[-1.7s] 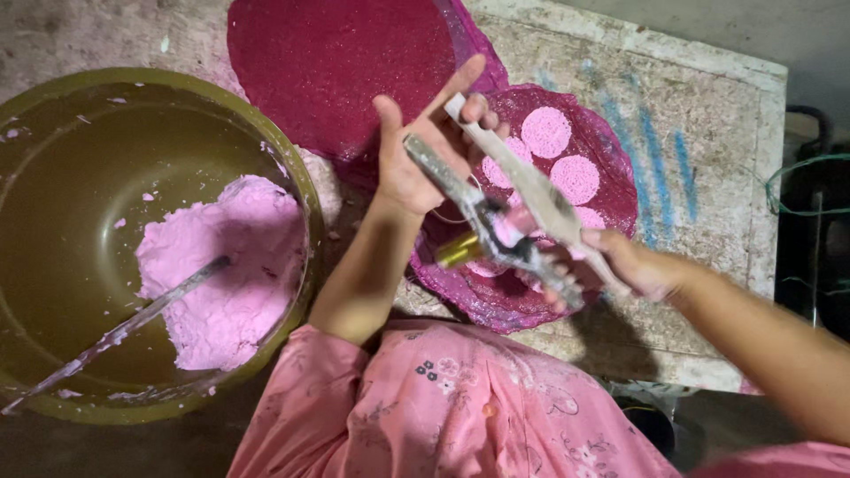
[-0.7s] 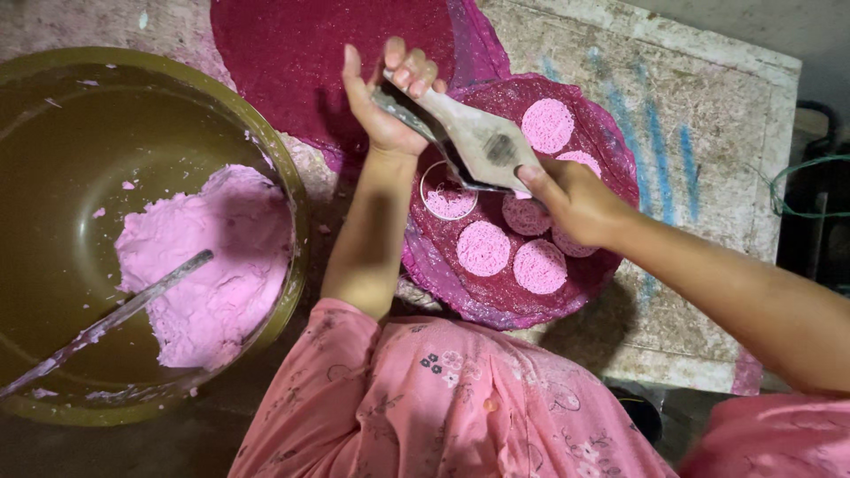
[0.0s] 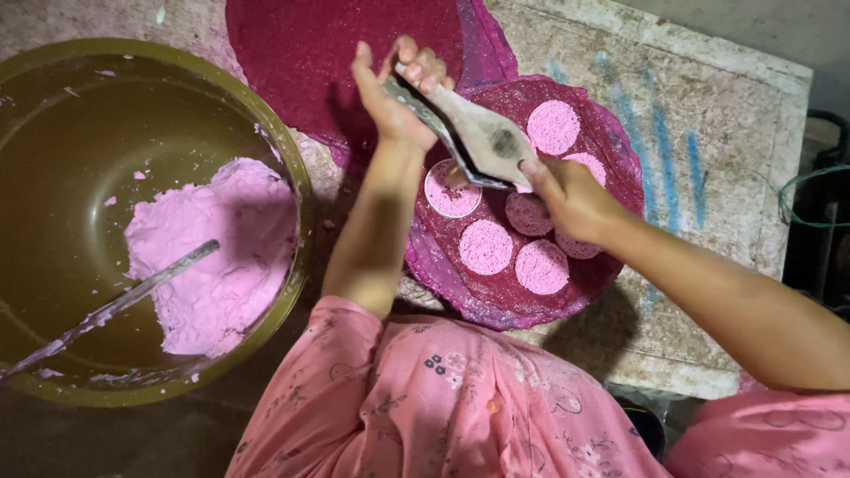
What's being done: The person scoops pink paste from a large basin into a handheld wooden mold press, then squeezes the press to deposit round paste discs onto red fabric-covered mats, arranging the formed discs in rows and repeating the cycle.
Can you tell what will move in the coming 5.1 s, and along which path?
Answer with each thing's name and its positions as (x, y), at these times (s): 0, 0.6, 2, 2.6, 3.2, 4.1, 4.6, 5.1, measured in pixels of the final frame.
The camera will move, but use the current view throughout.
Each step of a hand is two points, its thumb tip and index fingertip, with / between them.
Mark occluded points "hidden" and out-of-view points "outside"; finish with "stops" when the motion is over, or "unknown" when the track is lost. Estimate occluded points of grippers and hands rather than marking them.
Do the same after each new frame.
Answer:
wooden hand press with brass nozzle: (481, 146) (528, 118) (709, 343) (709, 343) (709, 343) (691, 316) (710, 302) (677, 276)
thin white ring mold: (453, 189) (453, 189) (453, 189) (453, 189) hidden hidden (368, 268) (459, 224)
red cloth mat with eight pink discs: (526, 199) (526, 199) (525, 199) (513, 193) (637, 165) (704, 137) stops
left hand: (358, 37)/(403, 61) (407, 82)/(422, 39) (421, 179)/(422, 155) (445, 137)/(441, 126) (626, 75)/(619, 70) (377, 204)/(370, 179) (359, 299)/(355, 281) (439, 259)/(440, 244)
right hand: (530, 165)/(534, 194) (585, 189)/(547, 187) (636, 194)/(660, 177) (630, 199)/(639, 189) outside/(849, 163) (642, 322)/(711, 295) (670, 322)/(687, 327) (663, 295)/(624, 301)

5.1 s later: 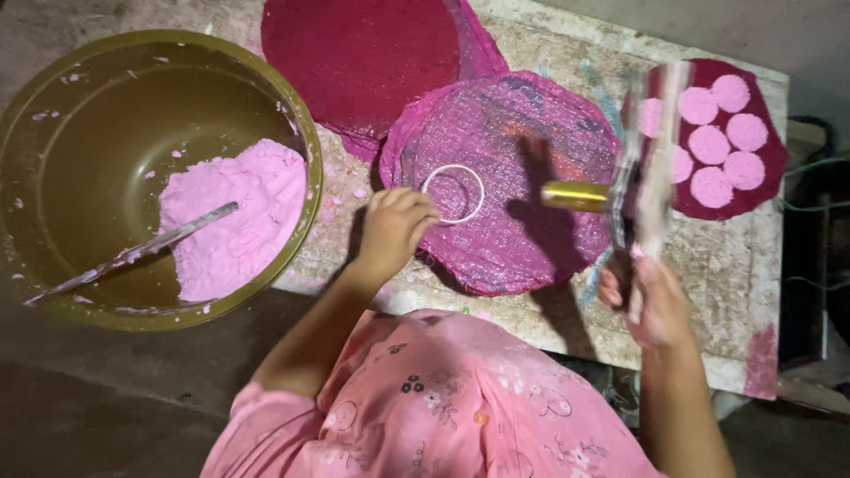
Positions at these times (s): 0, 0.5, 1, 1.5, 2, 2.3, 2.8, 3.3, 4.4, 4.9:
wooden hand press with brass nozzle: (637, 197) (363, 309) (156, 288) (79, 194) (165, 193) (159, 194) (123, 197) outside (35, 267) (45, 247)
long metal spatula: (135, 252) (135, 252) (135, 252) (135, 252) (135, 252) (135, 252) (166, 246) (196, 239) (273, 254) (235, 167)
left hand: (434, 223)/(435, 210) (424, 296)/(443, 276) (195, 289)/(223, 259) (216, 258)/(237, 244) (222, 245)/(243, 237) (263, 237)/(276, 229) (222, 223)/(218, 208) (104, 293)/(83, 283) (148, 256)/(115, 243) (178, 241)/(116, 186)
right hand: (647, 255)/(613, 268) (475, 298)/(473, 245) (366, 277)/(377, 253) (259, 138)/(203, 82) (239, 113)/(211, 100) (236, 145)/(221, 129) (265, 141)/(237, 126) (231, 224)/(218, 211) (319, 253)/(273, 249) (265, 166)/(256, 165)

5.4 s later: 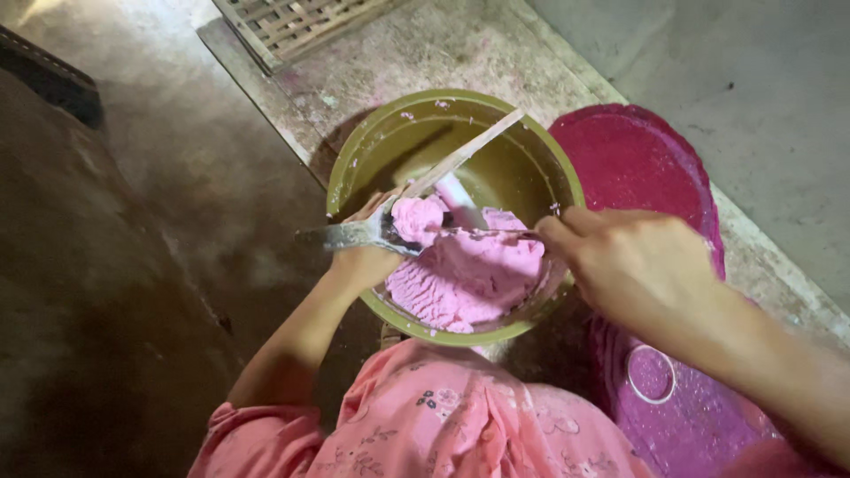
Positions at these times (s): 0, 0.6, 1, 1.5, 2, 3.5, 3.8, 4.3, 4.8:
wooden hand press with brass nozzle: (412, 215) (406, 207) (413, 211) (417, 210) (393, 170) (664, 392) (787, 386) (766, 436) (710, 367)
long metal spatula: (518, 234) (514, 204) (504, 227) (491, 220) (484, 249) (419, 265) stops
left hand: (431, 244)/(418, 197) (429, 230)/(418, 195) (433, 232)/(431, 202) (425, 221)/(420, 185) (414, 174)/(398, 134) (639, 406)/(653, 369) (723, 406)/(768, 368) (716, 315)/(763, 310) (644, 255)/(668, 260)
right hand: (563, 261)/(535, 230) (564, 230)/(539, 214) (536, 256)/(519, 230) (530, 255)/(520, 235) (492, 258)/(478, 227) (722, 457)/(818, 444) outside/(763, 411) outside (767, 418)/(704, 438)

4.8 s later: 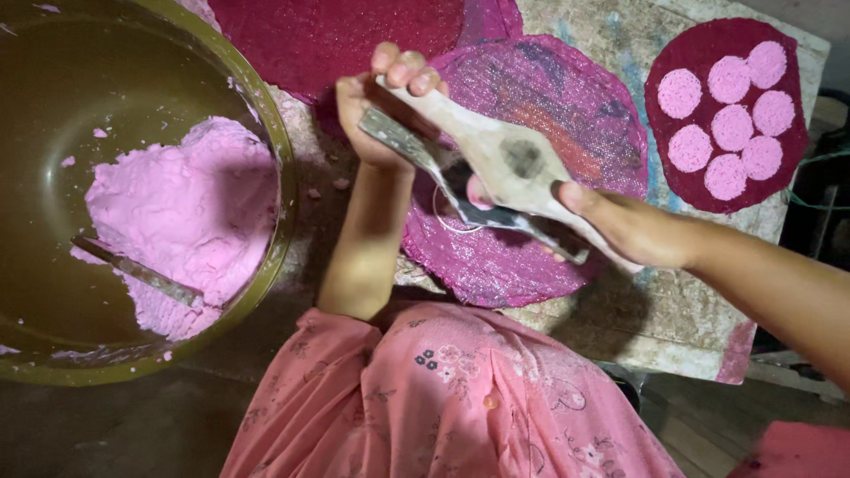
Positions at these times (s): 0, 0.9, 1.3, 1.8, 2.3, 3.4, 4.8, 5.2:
wooden hand press with brass nozzle: (498, 173) (482, 175) (498, 160) (515, 160) (671, 196) (631, 193) (466, 144) (487, 133)
thin white ring mold: (461, 204) (461, 204) (461, 204) (461, 204) (468, 196) (462, 184) stops
left hand: (358, 84)/(381, 76) (371, 64)/(394, 71) (388, 49)/(417, 51) (402, 68)/(437, 79) (466, 232)/(471, 136) (459, 204)/(453, 160) (331, 38)/(372, 74) (357, 39)/(395, 69)
right hand: (570, 191)/(541, 231) (540, 201)/(537, 255) (555, 182)/(550, 233) (582, 212)/(535, 212) (710, 270)/(639, 202) (668, 265)/(598, 226) (513, 171)/(529, 196) (535, 157)/(550, 180)

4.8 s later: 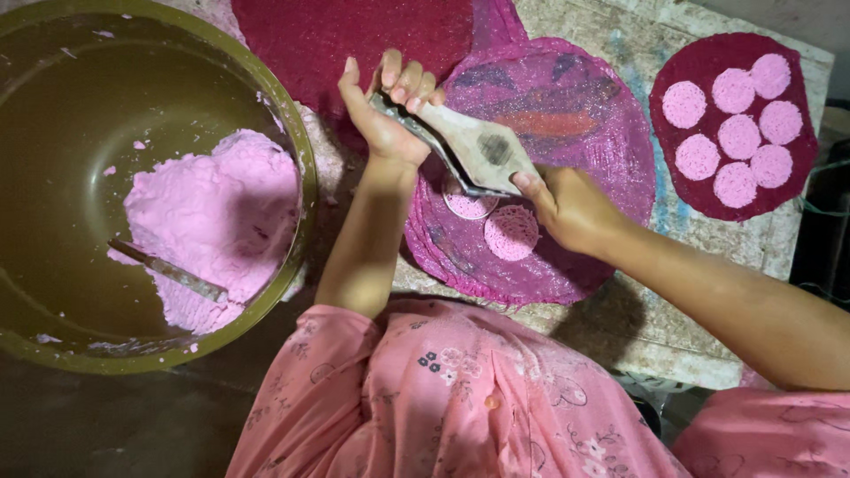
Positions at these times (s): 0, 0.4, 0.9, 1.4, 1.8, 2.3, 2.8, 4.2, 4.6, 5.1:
wooden hand press with brass nozzle: (475, 150) (495, 140) (492, 142) (655, 168) (627, 183) (415, 410) (160, 315) outside (66, 265) (51, 229)
thin white ring mold: (470, 191) (470, 191) (470, 191) (471, 186) (471, 123) stops
long metal spatula: (167, 270) (167, 270) (167, 270) (167, 270) (167, 270) (167, 270) hidden (200, 260) (133, 210) (98, 207)
left hand: (350, 55)/(387, 87) (373, 57)/(409, 82) (380, 55)/(414, 59) (467, 220)/(470, 138) (513, 205)/(526, 137) (393, 394)/(404, 384) (125, 332)/(170, 292) (36, 253)/outside (107, 253)/(3, 197) (111, 226)/(69, 203)
right hand: (520, 176)/(537, 201) (542, 162)/(557, 186) (538, 168)/(546, 175) (680, 237)/(619, 220) (620, 259)/(600, 256) (488, 427)/(481, 359) (352, 251)/(358, 215) (262, 234)/(243, 240) (226, 182)/(198, 162) (226, 186)/(201, 162)

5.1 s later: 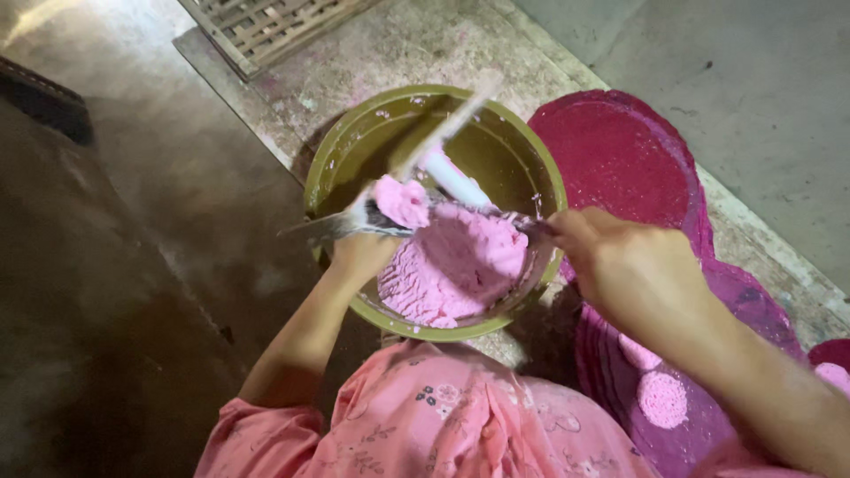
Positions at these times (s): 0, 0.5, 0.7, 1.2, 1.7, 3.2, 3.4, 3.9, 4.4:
wooden hand press with brass nozzle: (392, 202) (398, 185) (410, 184) (439, 222) (417, 220) (399, 178) (375, 162) (475, 236) (476, 329)
long metal spatula: (534, 224) (513, 247) (492, 248) (519, 233) (537, 208) (487, 213) (464, 257) hidden hidden
left hand: (425, 221)/(411, 194) (423, 191)/(398, 139) (423, 193)/(413, 146) (455, 239)/(454, 189) (440, 238)/(434, 214) (407, 190)/(389, 144) (390, 175)/(350, 125) (441, 282)/(466, 256) (471, 353)/(477, 302)
right hand: (557, 247)/(548, 225) (507, 254)/(494, 221) (492, 251)/(479, 220) (491, 252)/(492, 238) (537, 227)/(524, 211) (479, 227)/(471, 199) (461, 262)/(444, 238) (554, 196)/(518, 133) (529, 364)/(520, 334)

